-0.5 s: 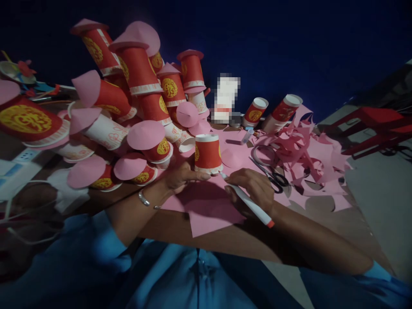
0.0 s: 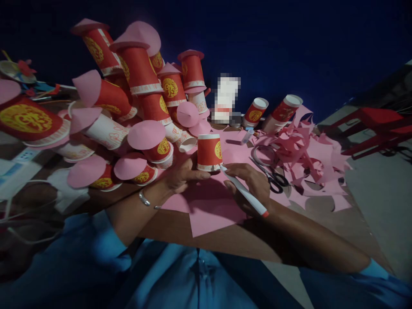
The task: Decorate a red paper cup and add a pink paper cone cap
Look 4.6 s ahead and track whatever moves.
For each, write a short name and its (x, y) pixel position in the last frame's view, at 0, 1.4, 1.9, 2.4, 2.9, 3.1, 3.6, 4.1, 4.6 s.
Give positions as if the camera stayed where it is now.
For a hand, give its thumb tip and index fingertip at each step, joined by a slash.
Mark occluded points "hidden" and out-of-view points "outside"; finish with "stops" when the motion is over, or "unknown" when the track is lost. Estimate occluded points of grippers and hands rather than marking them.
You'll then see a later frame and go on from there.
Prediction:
white marker with red end: (246, 193) (246, 200) (247, 201) (247, 201) (250, 195) (249, 189) (248, 199) (246, 203) (246, 203)
left hand: (211, 176)/(217, 152) (210, 179)/(218, 155) (211, 180)/(218, 155) (211, 180)/(216, 160) stops
right hand: (224, 181)/(223, 174) (224, 183)/(222, 182) (224, 183)/(223, 185) (222, 184)/(221, 184) (227, 180)/(227, 177) (228, 177)/(229, 170) (223, 187)/(223, 181) (223, 186)/(221, 185) (223, 186)/(221, 186)

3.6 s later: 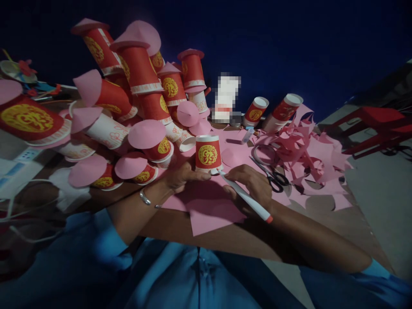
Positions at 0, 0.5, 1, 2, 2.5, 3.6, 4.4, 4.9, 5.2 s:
right hand: (223, 186)/(223, 180) (223, 185)/(221, 184) (223, 185)/(221, 185) (223, 186)/(220, 185) (222, 187)/(219, 186) (223, 186)/(221, 187) (226, 178)/(225, 174) (224, 186)/(221, 181) (224, 186)/(223, 184)

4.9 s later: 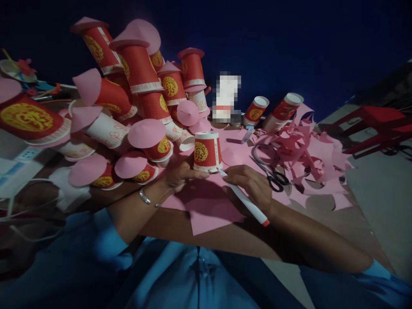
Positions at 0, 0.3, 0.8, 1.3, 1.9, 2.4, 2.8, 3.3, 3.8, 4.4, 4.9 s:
white marker with red end: (246, 200) (246, 202) (247, 201) (246, 201) (247, 200) (249, 202) (247, 186) (242, 195) (247, 199) stops
left hand: (211, 177)/(215, 159) (209, 178)/(216, 161) (207, 178)/(214, 162) (208, 178)/(216, 163) (208, 179)/(217, 161) (209, 178)/(215, 159) (206, 169)/(212, 150) (212, 176)/(215, 154) (209, 175)/(215, 161) (209, 177)/(216, 159) (210, 177)/(216, 157)
right hand: (224, 185)/(221, 181) (224, 185)/(223, 184) (225, 183)/(222, 183) (224, 182)/(222, 183) (225, 181)/(223, 184) (226, 184)/(224, 184) (227, 175)/(228, 167) (222, 183)/(221, 175) (225, 183)/(223, 181) stops

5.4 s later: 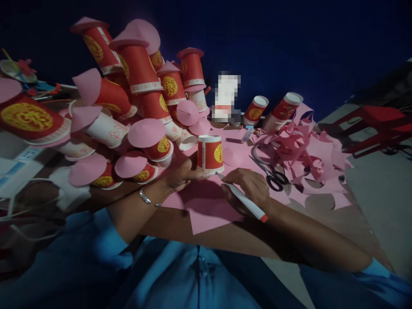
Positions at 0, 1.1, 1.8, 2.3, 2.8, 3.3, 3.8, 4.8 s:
white marker with red end: (245, 201) (245, 192) (239, 199) (246, 201) (242, 200) (244, 199) (244, 201) (241, 196)
right hand: (224, 182)/(223, 186) (224, 179)/(224, 172) (218, 187)/(217, 181) (223, 184)/(222, 182) (221, 185)/(219, 183) (221, 183)/(220, 181) (221, 184)/(220, 184) (221, 184)/(219, 179)

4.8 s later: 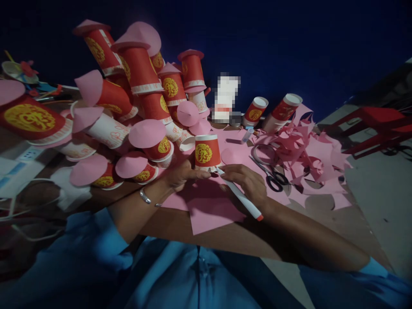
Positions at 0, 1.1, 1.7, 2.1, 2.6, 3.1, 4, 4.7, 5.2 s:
red paper cup with gold emblems: (207, 153) (208, 150) (212, 157) (211, 154) (213, 155) (217, 155) (222, 158) (217, 161) (209, 160)
white marker with red end: (241, 196) (249, 170) (239, 162) (238, 162) (234, 165) (238, 166) (244, 167) (237, 168) (234, 180)
left hand: (212, 176)/(215, 153) (212, 172)/(215, 150) (221, 179)/(216, 153) (221, 175)/(208, 146) (221, 172)/(213, 150) (203, 155)/(206, 159) (215, 172)/(213, 151) (209, 158)/(211, 142) (206, 153)/(210, 146)
right hand: (221, 184)/(219, 179) (235, 163)/(231, 155) (221, 173)/(228, 145) (222, 177)/(228, 146) (219, 176)/(224, 149) (226, 167)/(225, 154) (230, 163)/(229, 157) (224, 168)/(224, 160) (223, 174)/(219, 176)

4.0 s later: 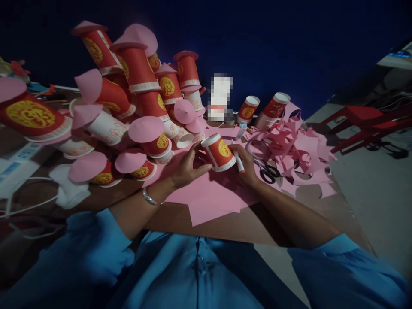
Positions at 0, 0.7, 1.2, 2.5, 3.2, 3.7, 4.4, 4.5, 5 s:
red paper cup with gold emblems: (218, 153) (213, 156) (205, 155) stops
white marker with red end: (239, 160) (232, 162) (230, 173) (229, 162) (241, 167) (231, 175) (234, 173) (235, 171) (238, 168)
left hand: (212, 166)/(209, 146) (205, 152)/(207, 138) (202, 147)/(206, 142) (212, 166)/(209, 147) (216, 171)/(209, 148) (217, 173)/(209, 148) (217, 173)/(208, 148) (216, 172)/(209, 148) (215, 173)/(213, 155)
right hand: (225, 157)/(224, 152) (220, 162)/(220, 155) (220, 168)/(216, 170) (222, 164)/(217, 153) (226, 159)/(228, 152) (216, 169)/(216, 163) (218, 165)/(218, 160) (219, 165)/(219, 159) (225, 161)/(223, 157)

